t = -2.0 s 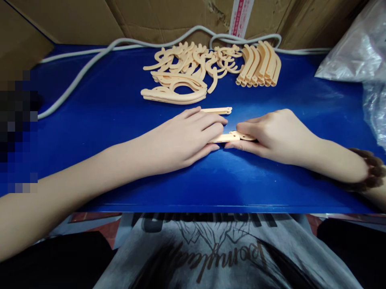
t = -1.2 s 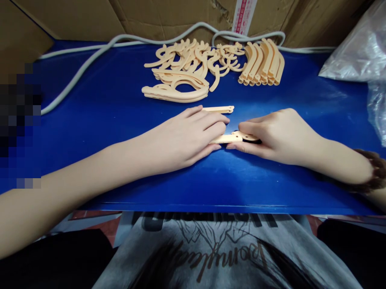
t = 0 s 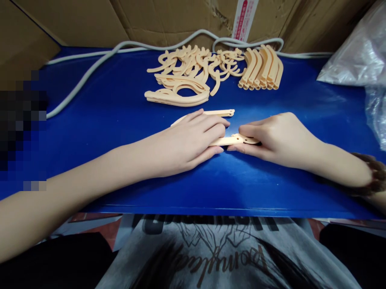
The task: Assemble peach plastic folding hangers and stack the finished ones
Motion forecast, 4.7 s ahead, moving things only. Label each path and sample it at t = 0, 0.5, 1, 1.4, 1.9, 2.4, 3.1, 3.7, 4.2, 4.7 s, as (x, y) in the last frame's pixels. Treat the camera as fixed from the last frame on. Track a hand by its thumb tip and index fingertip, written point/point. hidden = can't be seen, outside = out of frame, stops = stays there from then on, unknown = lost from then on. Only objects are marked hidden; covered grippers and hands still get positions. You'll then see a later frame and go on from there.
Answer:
peach plastic hanger hook: (252, 140) (254, 140) (258, 129) (255, 133) (255, 131) (254, 131) (252, 137) (248, 141) (249, 138) (250, 136)
left hand: (222, 148)/(223, 145) (222, 147)/(222, 147) (225, 141)/(228, 140) (225, 141)/(227, 141) (225, 140)/(226, 140) (224, 139)/(225, 139) (222, 143)/(226, 138) (221, 149)/(223, 142) (222, 147)/(223, 144) (224, 142)/(224, 144)
right hand: (227, 145)/(254, 147) (227, 151)/(257, 146) (232, 143)/(258, 141) (233, 142)/(255, 147) (232, 141)/(256, 144) (233, 141)/(254, 145) (231, 135)/(254, 145) (225, 148)/(251, 149) (228, 138)/(250, 148) (226, 136)/(251, 147)

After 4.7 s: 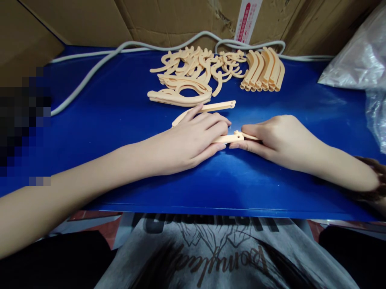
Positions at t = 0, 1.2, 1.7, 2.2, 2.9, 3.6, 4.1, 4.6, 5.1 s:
left hand: (225, 143)/(225, 144) (222, 147)/(223, 145) stops
right hand: (228, 137)/(252, 148) (231, 146)/(249, 149) (232, 151)/(250, 149) stops

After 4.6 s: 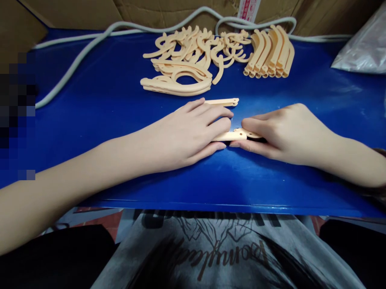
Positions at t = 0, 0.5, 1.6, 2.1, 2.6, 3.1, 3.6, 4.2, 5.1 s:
right hand: (231, 141)/(251, 142) (232, 142)/(255, 142) (232, 141)/(253, 141) (233, 141)/(250, 141) (232, 144)/(251, 141) (230, 143)/(255, 142) (229, 142)/(256, 140) (232, 143)/(251, 140) (230, 136)/(264, 139)

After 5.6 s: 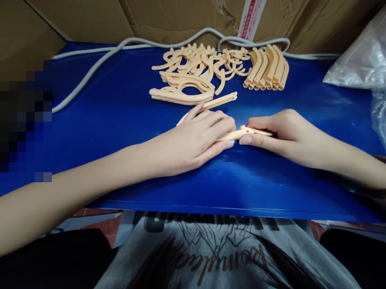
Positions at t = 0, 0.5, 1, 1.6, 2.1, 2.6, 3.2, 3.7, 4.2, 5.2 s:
peach folding hanger body: (215, 123) (217, 124) (217, 124) (220, 128) (221, 128) (222, 129) (220, 148) (222, 144) (217, 139) (207, 131)
peach plastic hanger hook: (260, 132) (262, 132) (256, 137) (263, 146) (266, 146) (270, 146) (274, 167) (285, 143) (242, 128) (223, 145)
left hand: (231, 141)/(232, 140) (233, 141)/(236, 138) (235, 142)/(231, 145) (232, 148)/(233, 149) (235, 148)/(234, 150) (237, 149)/(232, 152) (234, 153)/(227, 154) (234, 148)/(227, 144) (227, 139)/(223, 141) (212, 122)/(220, 120)
right hand: (236, 142)/(259, 146) (240, 137)/(250, 151) (241, 140)/(260, 145) (240, 148)/(267, 150) (240, 145)/(269, 149) (240, 149)/(280, 147) (241, 179)/(266, 181) (245, 172)/(263, 169) (246, 152)/(245, 140) (236, 184)/(233, 172)

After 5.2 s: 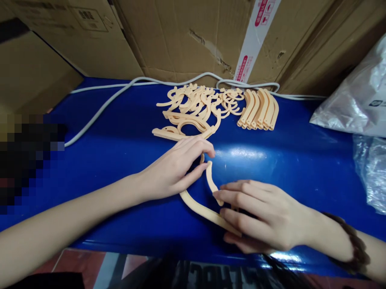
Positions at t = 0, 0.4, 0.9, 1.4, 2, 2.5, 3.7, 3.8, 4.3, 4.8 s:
peach folding hanger body: (199, 173) (200, 171) (204, 170) (203, 170) (204, 171) (204, 169) (206, 168) (206, 168) (216, 182) (220, 184)
peach plastic hanger hook: (213, 186) (218, 181) (224, 176) (224, 166) (225, 169) (225, 167) (225, 166) (226, 165) (236, 184) (239, 186)
left hand: (204, 162)/(212, 161) (210, 166)/(215, 163) (213, 171)/(220, 167) (214, 174)/(223, 166) (221, 184)/(219, 160) (219, 184)/(215, 179) (218, 191)/(210, 163) (218, 189)/(211, 164) (220, 203)/(223, 181) (221, 201)/(228, 179)
right hand: (222, 234)/(221, 215) (227, 221)/(216, 216) (228, 188)/(224, 184) (254, 140)/(257, 130) (257, 133)/(258, 113) (264, 123)/(260, 114) unknown

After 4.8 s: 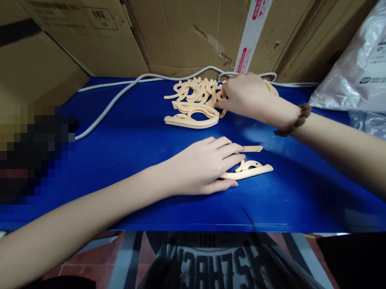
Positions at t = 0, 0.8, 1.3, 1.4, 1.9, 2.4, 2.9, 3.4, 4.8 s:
peach folding hanger body: (233, 165) (237, 161) (228, 143) (230, 147) (238, 164) (234, 156) (232, 149) (232, 148) (228, 144)
peach plastic hanger hook: (252, 164) (253, 168) (248, 164) (249, 168) (254, 160) (249, 152) (240, 139) (240, 136) (240, 131)
peach plastic hanger hook: (222, 106) (228, 95) (285, 125) (284, 125) (271, 137) (263, 128) (257, 147) (261, 144) (267, 138)
left hand: (236, 179)/(240, 161) (222, 143)/(224, 147) (223, 126)/(231, 125) (229, 129)/(234, 130) (238, 169)/(236, 170) (240, 161)/(233, 155) (235, 152)/(226, 142) (233, 150)/(228, 134) (234, 160)/(237, 156)
right hand: (216, 101)/(224, 99) (236, 90)/(237, 87) (268, 116)/(273, 118) (272, 113)/(277, 116) (258, 128)/(264, 124) (252, 134)/(257, 132) (249, 150)/(246, 154) (245, 148)/(245, 152) (253, 137)/(252, 148)

